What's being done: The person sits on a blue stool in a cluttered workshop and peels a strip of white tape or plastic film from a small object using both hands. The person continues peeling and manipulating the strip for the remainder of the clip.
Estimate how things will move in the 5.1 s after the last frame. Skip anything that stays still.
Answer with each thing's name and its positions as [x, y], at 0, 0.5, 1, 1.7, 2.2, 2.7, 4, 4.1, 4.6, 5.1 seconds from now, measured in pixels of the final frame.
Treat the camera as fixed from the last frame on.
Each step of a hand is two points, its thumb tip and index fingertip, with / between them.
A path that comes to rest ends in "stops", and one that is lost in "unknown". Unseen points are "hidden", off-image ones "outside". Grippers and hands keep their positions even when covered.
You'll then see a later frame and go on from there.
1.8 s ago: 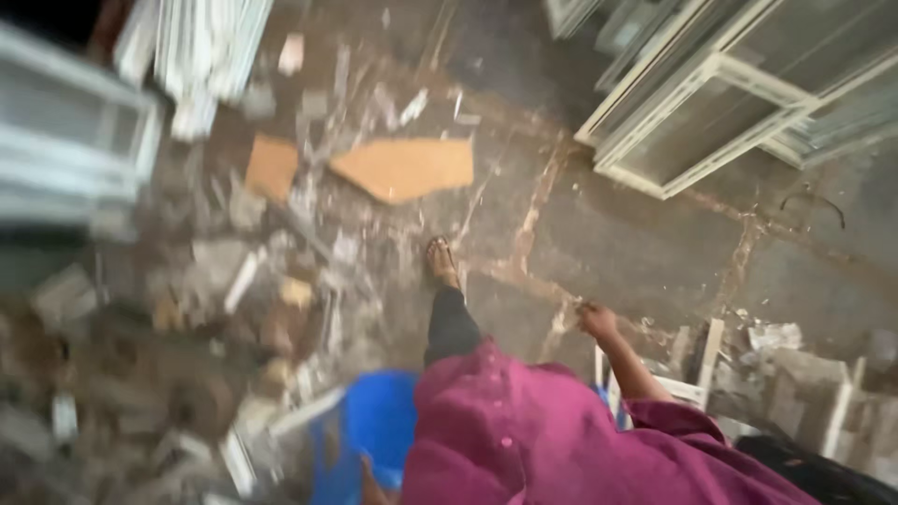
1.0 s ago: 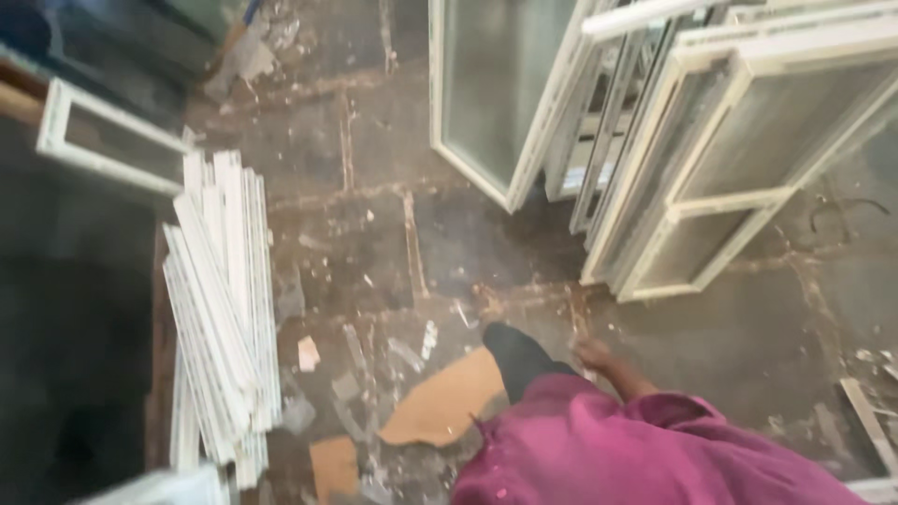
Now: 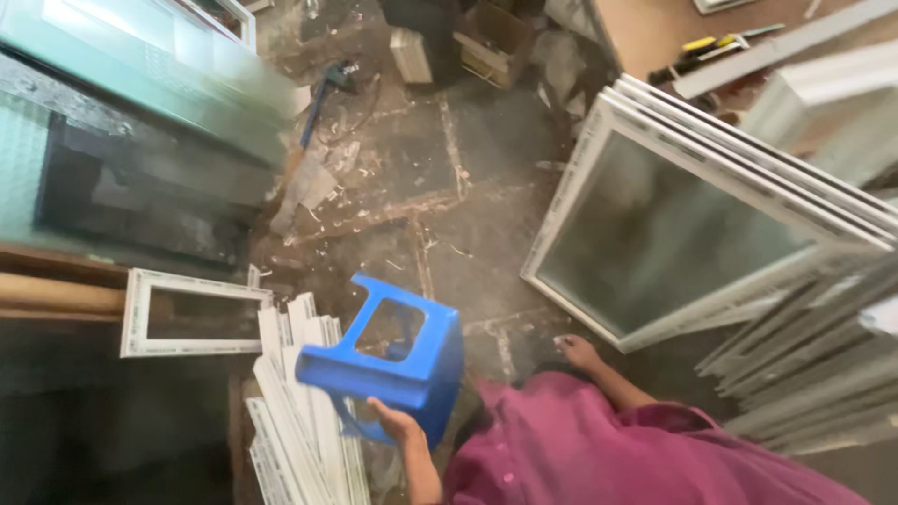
blue plastic stool: [384, 359] [381, 202] [379, 112] [421, 146] [452, 239] [461, 245] [417, 244] [415, 250] [406, 253] [394, 251]
left hand: [361, 391]/[379, 383] [301, 262]/[343, 255] [296, 149]/[334, 156] [326, 107]/[324, 132] [391, 137]/[384, 144] [418, 213]/[415, 215] [396, 282]/[405, 272] [393, 290]/[399, 283] [397, 286]/[408, 281] [442, 249]/[449, 245]
right hand: [542, 329]/[543, 329] [482, 190]/[458, 207] [430, 131]/[442, 159] [410, 182]/[411, 210] [439, 278]/[425, 300] [460, 292]/[460, 313] [479, 285]/[476, 299] [483, 287]/[480, 301] [485, 307]/[481, 317] [486, 299]/[481, 304]

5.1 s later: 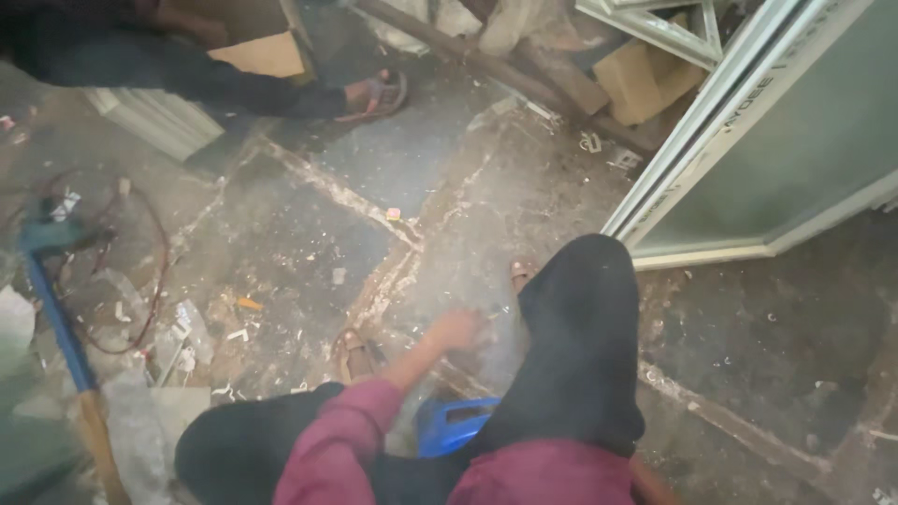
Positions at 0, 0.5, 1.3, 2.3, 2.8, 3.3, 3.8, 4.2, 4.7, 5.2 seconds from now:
small white tape piece: hidden hidden hidden [500, 363] [471, 369] [444, 378] [485, 307] [504, 327] [560, 292] [494, 158]
left hand: [495, 341]/[490, 324] [292, 215]/[275, 227] [307, 190]/[288, 194] [384, 427]/[312, 411] [366, 392]/[314, 403] [381, 431]/[344, 430] [449, 367]/[442, 366] [432, 393]/[418, 378] [435, 405]/[427, 378] [444, 229]/[450, 206]
right hand: [645, 356]/[635, 368] [601, 346]/[637, 351] [612, 361]/[634, 361] [498, 371]/[498, 364] [465, 379]/[466, 369] [454, 386]/[443, 375] [495, 324]/[482, 310] [519, 344]/[510, 331] [593, 312]/[567, 293] [519, 173]/[499, 157]

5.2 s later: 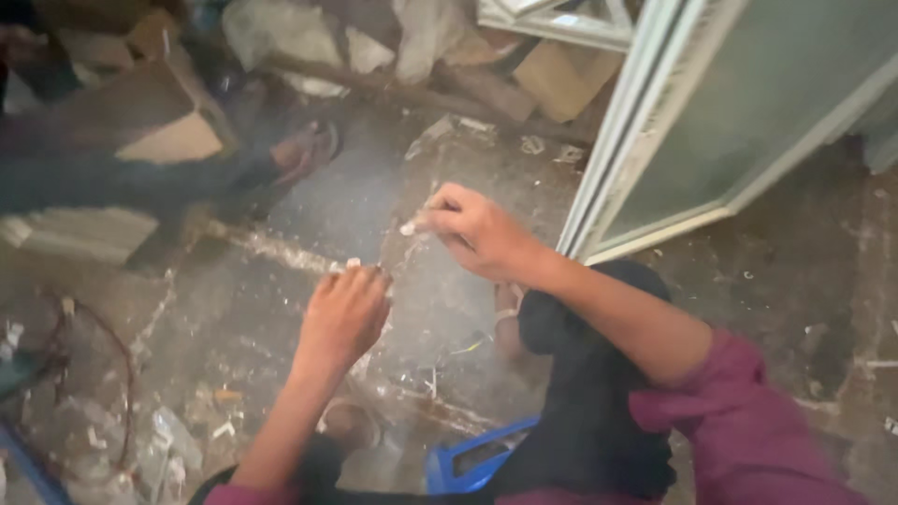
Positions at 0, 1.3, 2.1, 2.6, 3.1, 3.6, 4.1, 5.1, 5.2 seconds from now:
small white tape piece: [410, 227] hidden [403, 282] [396, 246] [403, 271] [406, 276] [403, 289] stops
left hand: [385, 302]/[385, 277] [413, 321]/[404, 294] [416, 299]/[408, 282] [395, 270]/[391, 248] [393, 285]/[392, 274] [396, 285]/[394, 277] [399, 293]/[391, 287] [395, 297]/[386, 298] [395, 298]/[386, 301]
right hand: [441, 233]/[414, 226] [438, 310]/[424, 305] [410, 271]/[391, 274] [393, 266]/[398, 241] [402, 280]/[413, 247] [408, 280]/[416, 261] [409, 292]/[411, 274] [404, 299]/[405, 285] [406, 299]/[405, 284]

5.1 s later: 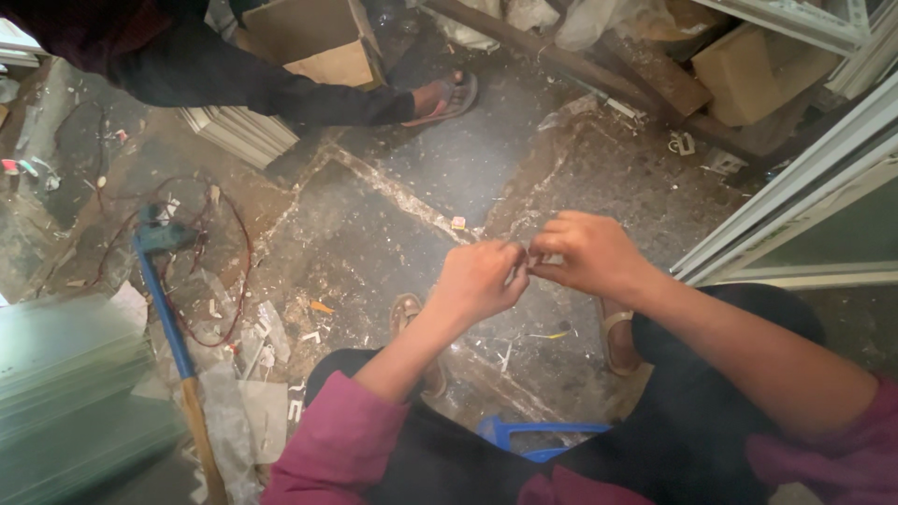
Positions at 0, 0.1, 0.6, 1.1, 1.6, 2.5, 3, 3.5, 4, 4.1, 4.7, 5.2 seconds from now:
small white tape piece: [533, 258] [533, 258] [543, 262] [543, 258] [544, 262] [529, 287] [526, 290] [526, 299] [538, 277] [532, 264] [527, 243] [520, 240]
left hand: [524, 266]/[514, 265] [525, 267]/[514, 267] [531, 282]/[527, 272] [525, 278]/[525, 269] [526, 285]/[525, 276] [517, 312]/[522, 298] [516, 317]/[522, 301] [519, 331]/[525, 314] [513, 307]/[509, 291] [514, 297]/[511, 285] [518, 284]/[516, 276] [526, 280]/[509, 281]
right hand: [534, 271]/[539, 257] [534, 271]/[538, 257] [540, 284]/[542, 260] [538, 277]/[547, 253] [538, 288]/[544, 262] [527, 322]/[527, 299] [527, 327]/[528, 306] [523, 343]/[532, 312] [555, 302]/[539, 284] [548, 284]/[531, 272] [538, 251]/[530, 250] [536, 257]/[526, 242]

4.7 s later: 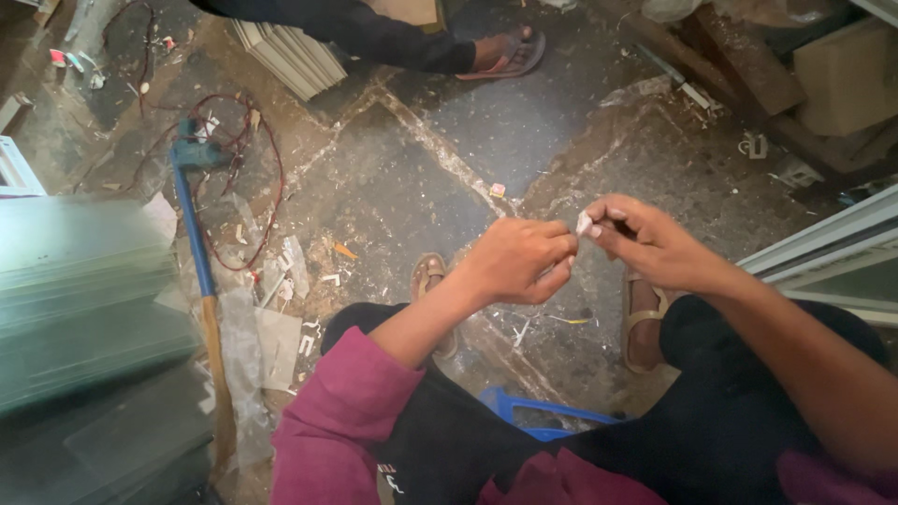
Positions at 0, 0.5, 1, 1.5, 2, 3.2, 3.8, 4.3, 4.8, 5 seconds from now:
left hand: [567, 264]/[565, 256] [576, 262]/[557, 260] [575, 261]/[557, 258] [578, 264]/[558, 258] [578, 263]/[565, 251] [578, 265]/[564, 254] [579, 265]/[567, 254] [581, 263]/[577, 245] [580, 246]/[586, 227] [580, 247]/[585, 236]
right hand: [593, 234]/[582, 231] [589, 240]/[580, 223] [590, 237]/[576, 222] [589, 229]/[575, 221] [583, 241]/[575, 218] [587, 233]/[573, 220] [590, 244]/[573, 227] [593, 242]/[578, 227] [591, 243]/[598, 224] [588, 247]/[603, 229]

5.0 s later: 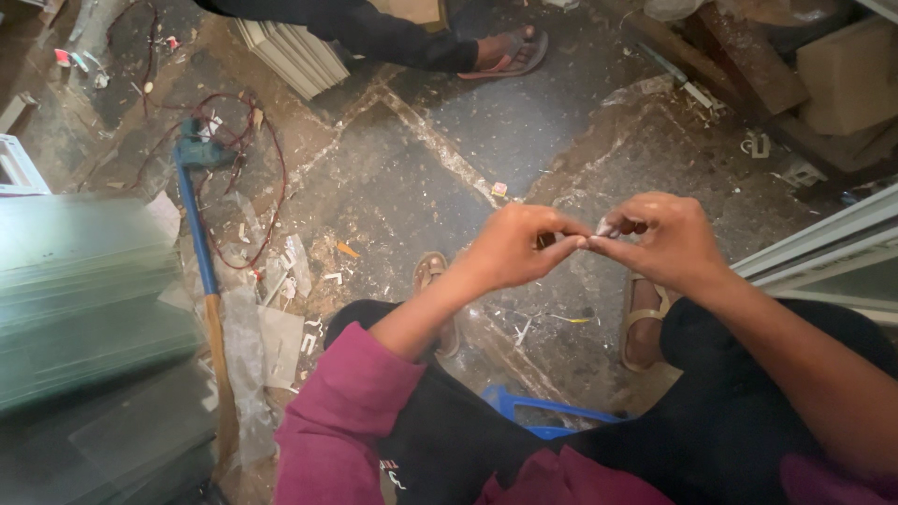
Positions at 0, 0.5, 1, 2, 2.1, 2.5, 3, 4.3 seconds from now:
small white tape piece: [603, 227] [607, 242] [604, 249] [600, 261] [600, 260] [606, 252] stops
left hand: [583, 245]/[588, 234] [573, 259]/[581, 253] [569, 265]/[574, 256] [576, 270]/[577, 262] [577, 270]/[578, 261] [583, 262]/[596, 255] [582, 273]/[592, 267] [589, 269]/[590, 257]
right hand: [591, 245]/[606, 227] [585, 264]/[611, 244] [583, 275]/[606, 251] [583, 285]/[598, 269] [584, 285]/[598, 267] stops

